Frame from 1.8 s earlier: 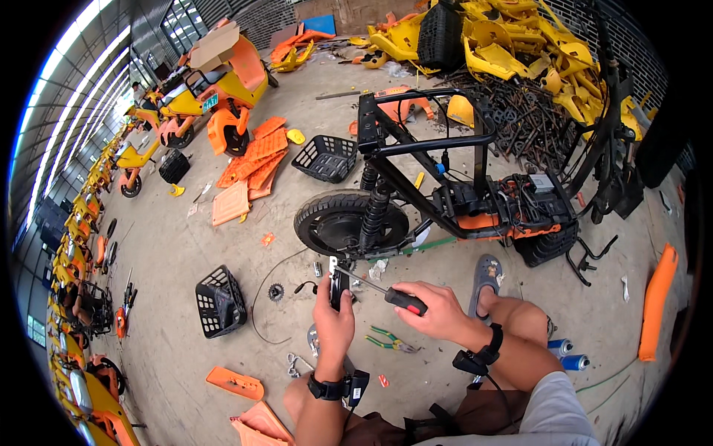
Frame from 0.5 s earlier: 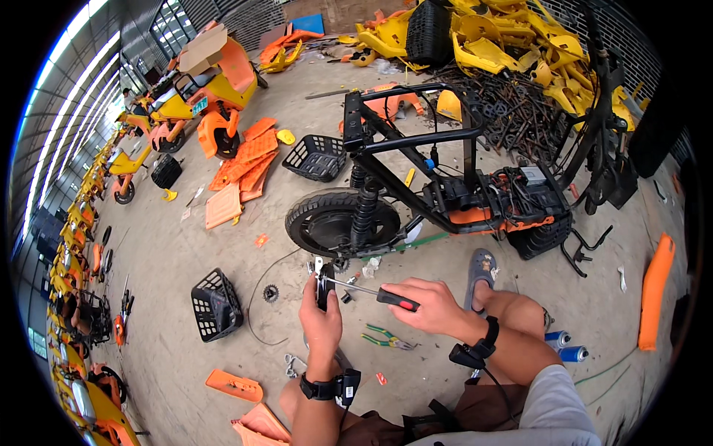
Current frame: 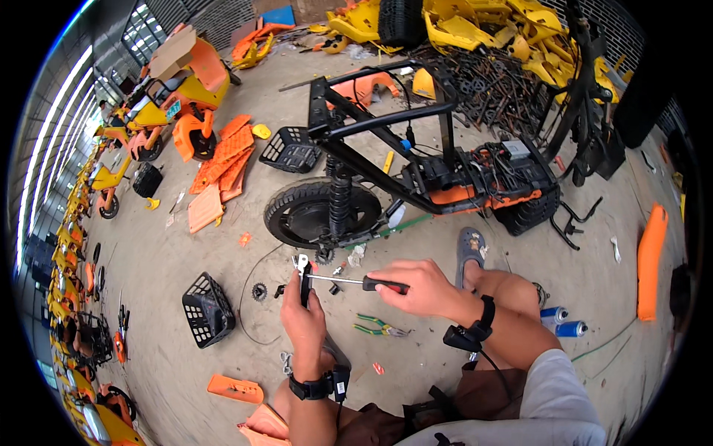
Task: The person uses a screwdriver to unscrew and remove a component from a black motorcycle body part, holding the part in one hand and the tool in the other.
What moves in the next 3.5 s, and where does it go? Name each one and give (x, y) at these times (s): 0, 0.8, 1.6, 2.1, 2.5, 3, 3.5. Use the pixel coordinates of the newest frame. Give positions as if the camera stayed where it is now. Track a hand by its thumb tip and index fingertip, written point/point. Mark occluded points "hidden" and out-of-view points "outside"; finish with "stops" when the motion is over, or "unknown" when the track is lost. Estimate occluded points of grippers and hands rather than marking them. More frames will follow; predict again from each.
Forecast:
black and red screwdriver: (369, 283) (366, 267) (351, 268) (348, 274) (348, 275) (350, 276) (344, 276)
black oval motorcycle part with metal bracket: (305, 283) (304, 281) (295, 281) (296, 281) (294, 283) (294, 282) (286, 287)
left hand: (310, 293)/(295, 273) (309, 290)/(291, 273) (303, 291)/(285, 274) (302, 295)/(285, 276) (300, 294)/(283, 277) (300, 294)/(283, 276) (293, 299)/(276, 280)
right hand: (386, 292)/(378, 278) (402, 256)/(399, 248) (386, 259)/(385, 248) (382, 271)/(383, 249) (381, 276)/(381, 250) (377, 281)/(381, 253) (365, 284)/(371, 254)

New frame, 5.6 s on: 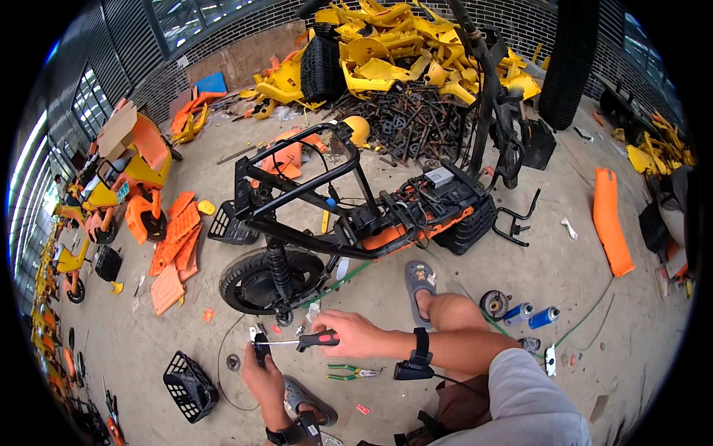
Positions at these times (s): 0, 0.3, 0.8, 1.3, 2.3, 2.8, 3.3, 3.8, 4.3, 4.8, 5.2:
black and red screwdriver: (305, 340) (307, 341) (305, 346) (315, 341) (319, 316) (320, 313) (378, 335) (419, 361) (401, 353) (379, 343) (369, 322)
black oval motorcycle part with metal bracket: (261, 347) (260, 347) (259, 349) (272, 349) (292, 351) (310, 355) (284, 342) (267, 370) (288, 356) (278, 351) (305, 337)
left hand: (267, 360)/(251, 345) (265, 359)/(249, 342) (265, 360)/(250, 345) (277, 360)/(263, 343) (297, 354)/(280, 334) (317, 363)/(294, 330) (286, 348)/(267, 328) (269, 376)/(253, 361) (293, 363)/(274, 345) (276, 356)/(262, 334) (317, 355)/(294, 328)
right hand: (317, 343)/(316, 331) (319, 335)/(320, 340) (318, 348)/(313, 342) (323, 348)/(319, 336) (320, 327)/(322, 323) (314, 332)/(315, 323) (373, 338)/(374, 331) (412, 361)/(417, 359) (410, 352)/(415, 351) (367, 343)/(371, 343) (349, 319)/(348, 321)

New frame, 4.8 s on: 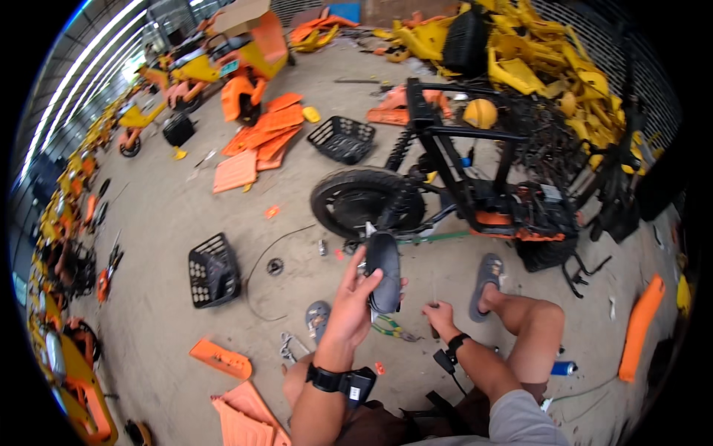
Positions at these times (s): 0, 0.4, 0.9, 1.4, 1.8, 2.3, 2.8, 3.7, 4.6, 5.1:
black and red screwdriver: (433, 312) (469, 284) (469, 271) (450, 288) (449, 289) (444, 292) (441, 295) (436, 295) (452, 285) (451, 287)
black oval motorcycle part with metal bracket: (382, 271) (409, 270) (412, 284) (406, 299) (404, 299) (401, 299) (400, 300) (400, 304) (411, 281) (409, 283)
left hand: (383, 275)/(367, 247) (412, 293)/(401, 256) (406, 299)/(402, 267) (397, 272)/(389, 256) (399, 273)/(391, 257) (398, 274)/(389, 259) (398, 275)/(388, 258) (404, 283)/(396, 264) (422, 297)/(414, 274) (419, 295)/(414, 276)
right hand: (424, 307)/(426, 309) (454, 272)/(451, 275) (449, 270)/(446, 271) (430, 294)/(423, 293) (427, 291)/(421, 290) (422, 295)/(418, 293) (421, 299)/(417, 294) (417, 304)/(411, 303) (431, 286)/(422, 283) (431, 285)/(422, 287)

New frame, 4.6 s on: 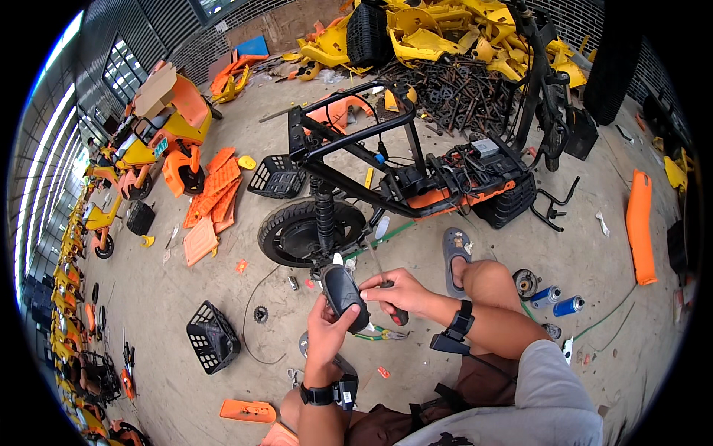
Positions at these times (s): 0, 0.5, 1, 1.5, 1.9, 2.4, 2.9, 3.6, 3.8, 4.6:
black and red screwdriver: (387, 285) (387, 288) (385, 287) (382, 275) (363, 303) (361, 309) (361, 309) (360, 295) (363, 276) (349, 285)
black oval motorcycle part with metal bracket: (344, 297) (343, 299) (343, 297) (302, 299) (289, 309) (289, 309) (287, 311) (286, 308) (290, 304) (278, 311)
left hand: (358, 307)/(346, 289) (356, 307)/(348, 291) (357, 304)/(349, 293) (325, 299)/(309, 281) (312, 300)/(293, 286) (309, 300)/(293, 286) (309, 301)/(294, 287) (302, 298)/(292, 288) (305, 296)/(294, 286) (292, 299)/(278, 289)
right hand: (364, 294)/(360, 293) (365, 293)/(361, 296) (365, 293)/(362, 293) (379, 287)/(376, 258) (367, 314)/(352, 290) (366, 320)/(352, 299) (367, 319)/(350, 300) (383, 273)/(371, 279) (396, 263)/(385, 252) (385, 285)/(380, 252)

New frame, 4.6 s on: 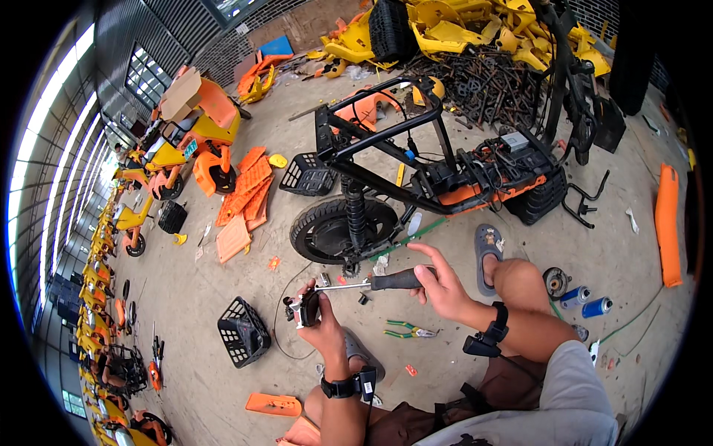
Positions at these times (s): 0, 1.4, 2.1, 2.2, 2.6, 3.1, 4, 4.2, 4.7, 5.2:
right hand: (415, 283)/(411, 250) (416, 276)/(412, 245) (409, 277)/(408, 247) (412, 276)/(409, 251) (412, 279)/(409, 250) (410, 288)/(405, 262) (409, 280)/(406, 259) (408, 282)/(405, 265) (404, 294)/(402, 280) (402, 288)/(399, 284)

